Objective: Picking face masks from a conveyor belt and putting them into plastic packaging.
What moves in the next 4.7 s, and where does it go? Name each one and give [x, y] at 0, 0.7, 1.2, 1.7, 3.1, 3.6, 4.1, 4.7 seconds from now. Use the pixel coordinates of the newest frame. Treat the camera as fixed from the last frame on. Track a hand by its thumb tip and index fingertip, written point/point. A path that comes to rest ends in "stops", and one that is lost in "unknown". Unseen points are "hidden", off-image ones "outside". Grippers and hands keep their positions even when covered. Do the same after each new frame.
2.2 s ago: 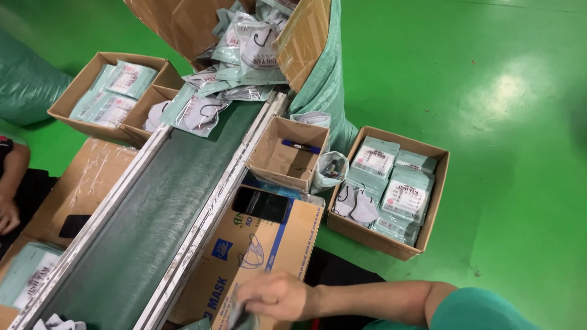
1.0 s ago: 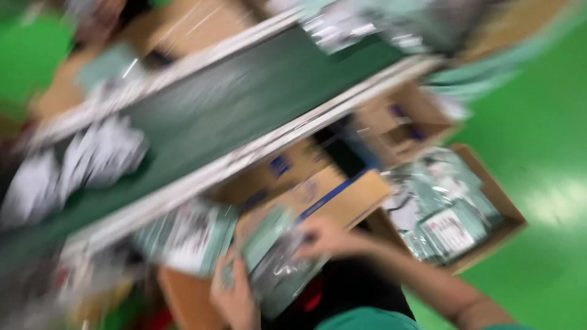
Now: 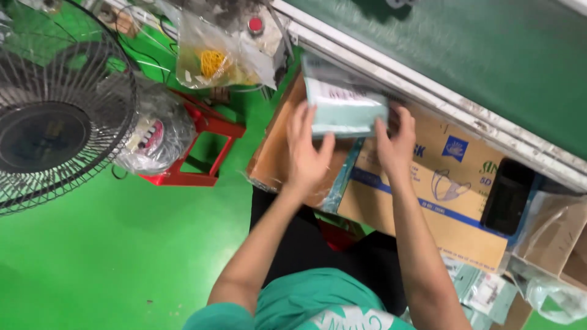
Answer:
stack of mint-green plastic pouches: [344, 101] [373, 127] [370, 141] stops
bunch of grey face masks: [399, 3] [399, 3] [399, 3] [482, 136] [410, 190] [433, 198] [376, 162] [372, 175]
left hand: [330, 134]/[313, 106] [344, 148]/[332, 122] [425, 54]/outside [473, 139]/[500, 134] [415, 214]/[426, 172] [390, 193]/[402, 173] [348, 150]/[357, 142] [379, 156]/[389, 151]
right hand: [376, 121]/[390, 105] [388, 155]/[411, 138] [413, 162]/[412, 152] [489, 203]/[546, 189] [416, 224]/[483, 195] [450, 210]/[459, 200] [406, 168]/[408, 157] [394, 173]/[392, 164]

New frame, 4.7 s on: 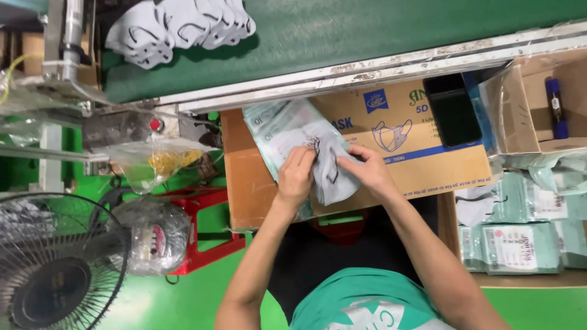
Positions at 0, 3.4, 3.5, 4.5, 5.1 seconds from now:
mint-green plastic pouch: [295, 136] [358, 208] [353, 209] [339, 195] [487, 24]
right hand: [339, 162]/[336, 155] [358, 197]/[355, 189] [358, 195]/[356, 188] [352, 196]/[350, 191] [490, 114]/[491, 129]

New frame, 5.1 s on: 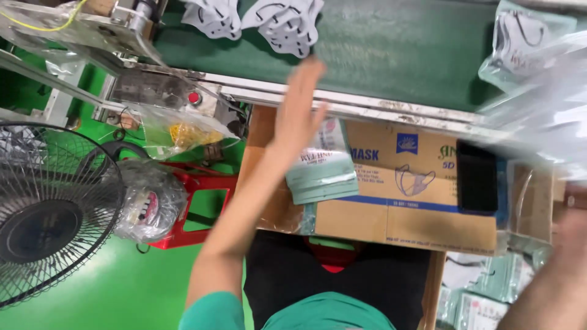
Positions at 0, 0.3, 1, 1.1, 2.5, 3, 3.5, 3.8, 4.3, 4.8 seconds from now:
bunch of grey face masks: [286, 23] [276, 8] [405, 196] [403, 205] [345, 184] [357, 180] [357, 166] [348, 180] [373, 213] [364, 231]
mint-green plastic pouch: [321, 156] [321, 156] [321, 156] [321, 156] [307, 155] [351, 149] [347, 149] [352, 181] [375, 206] [370, 223]
left hand: [325, 106]/[321, 68] [307, 34]/[312, 19] [392, 221]/[388, 161] [387, 221]/[386, 166] [320, 179]/[325, 170] [334, 184]/[322, 168] [352, 195]/[351, 188] [370, 235]/[372, 228] [340, 197]/[341, 191] [350, 202]/[351, 199]
right hand: [515, 186]/[511, 200] [533, 187]/[534, 176] [394, 212]/[436, 171] [388, 222]/[435, 179] [356, 178]/[356, 168] [377, 180]/[382, 178] [371, 191]/[369, 183] [379, 199]/[382, 189] [417, 198]/[423, 190] [401, 201]/[401, 201]

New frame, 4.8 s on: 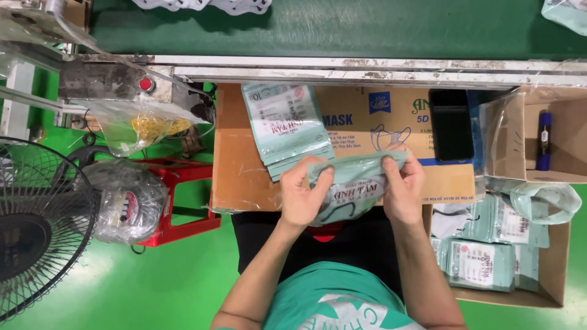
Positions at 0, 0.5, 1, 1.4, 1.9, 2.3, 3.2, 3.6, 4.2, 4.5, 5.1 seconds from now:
bunch of grey face masks: [349, 197] [428, 119] hidden hidden hidden hidden hidden hidden hidden hidden hidden
mint-green plastic pouch: [353, 188] [444, 105] hidden hidden hidden hidden hidden hidden hidden hidden hidden
bunch of grey face masks: [237, 6] [237, 6] outside [386, 150] [387, 154] [375, 148] [328, 166] [330, 152] [343, 124] [347, 145] [357, 205]
mint-green plastic pouch: [284, 119] [284, 119] [284, 119] [284, 119] [284, 119] [284, 119] [296, 124] [314, 122] [343, 123] [358, 164] [360, 188]
left hand: [330, 170]/[331, 166] [302, 89]/[288, 60] [293, 8]/outside [373, 181]/[360, 116] [378, 175]/[376, 129] [344, 159]/[339, 140] [310, 147]/[309, 139] [318, 158]/[310, 142] [362, 185]/[363, 182] [348, 175]/[349, 151] [329, 166]/[326, 159]
right hand: [383, 161]/[383, 161] [455, 142]/[459, 139] [425, 122]/[433, 103] [380, 173]/[404, 127] [373, 173]/[423, 121] [395, 153]/[400, 138] [342, 155]/[349, 147] [357, 148]/[363, 141] [367, 155]/[364, 148] [370, 174]/[374, 158] [395, 152]/[393, 152]

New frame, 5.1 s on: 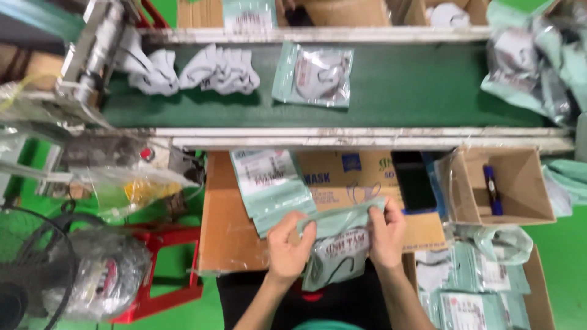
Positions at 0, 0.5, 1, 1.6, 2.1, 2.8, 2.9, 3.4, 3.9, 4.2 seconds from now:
bunch of grey face masks: [338, 257] [320, 250] [346, 215] [374, 177] hidden hidden hidden hidden hidden hidden
mint-green plastic pouch: [341, 243] [321, 237] [321, 235] [386, 174] hidden hidden hidden hidden hidden hidden
bunch of grey face masks: [220, 72] [220, 72] [220, 72] [220, 72] [212, 67] [354, 217] [350, 215] [353, 226] [346, 212] [347, 201]
left hand: [311, 224]/[308, 218] [311, 222]/[311, 220] [311, 231]/[307, 227] [287, 181]/[280, 155] [241, 78]/[243, 64] [337, 234]/[325, 186] [334, 229]/[325, 188] [337, 222]/[319, 188] [333, 228]/[320, 192] [275, 205]/[274, 197]
right hand: [368, 209]/[367, 209] [339, 215]/[333, 211] [334, 238]/[337, 231] [422, 183]/[420, 172] [421, 190]/[418, 184] [345, 230]/[359, 189] [347, 227]/[360, 187] [336, 231]/[363, 187] [360, 215]/[367, 201] [367, 209]/[370, 201]

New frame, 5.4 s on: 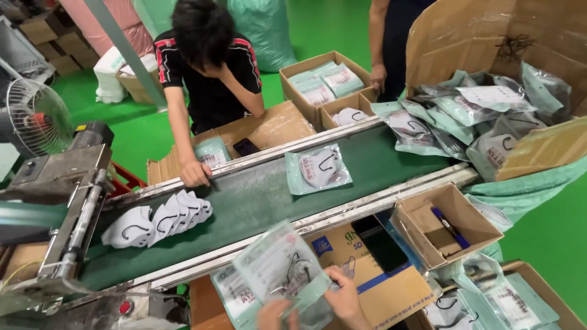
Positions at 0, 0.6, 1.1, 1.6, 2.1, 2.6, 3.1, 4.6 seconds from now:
bunch of grey face masks: [307, 293] [281, 285] [299, 303] outside outside outside hidden hidden
mint-green plastic pouch: [280, 270] [273, 280] [300, 305] [320, 318] [314, 322] [331, 320] [324, 313] hidden
bunch of grey face masks: [128, 229] [128, 229] [128, 229] [128, 229] [128, 229] [128, 229] [128, 229] [244, 264]
left hand: [300, 310]/[295, 307] outside/[303, 325] [296, 312]/[290, 292] [274, 319]/[276, 311] [294, 323]/[291, 315] [313, 314]/[311, 310] [327, 312]/[323, 310] [328, 253]/[337, 237]
right hand: [315, 288]/[316, 280] [310, 305]/[304, 299] [321, 315]/[320, 302] [340, 286]/[337, 278] [332, 296]/[330, 294] [346, 308]/[340, 304] [349, 312]/[346, 305] [330, 255]/[324, 224]

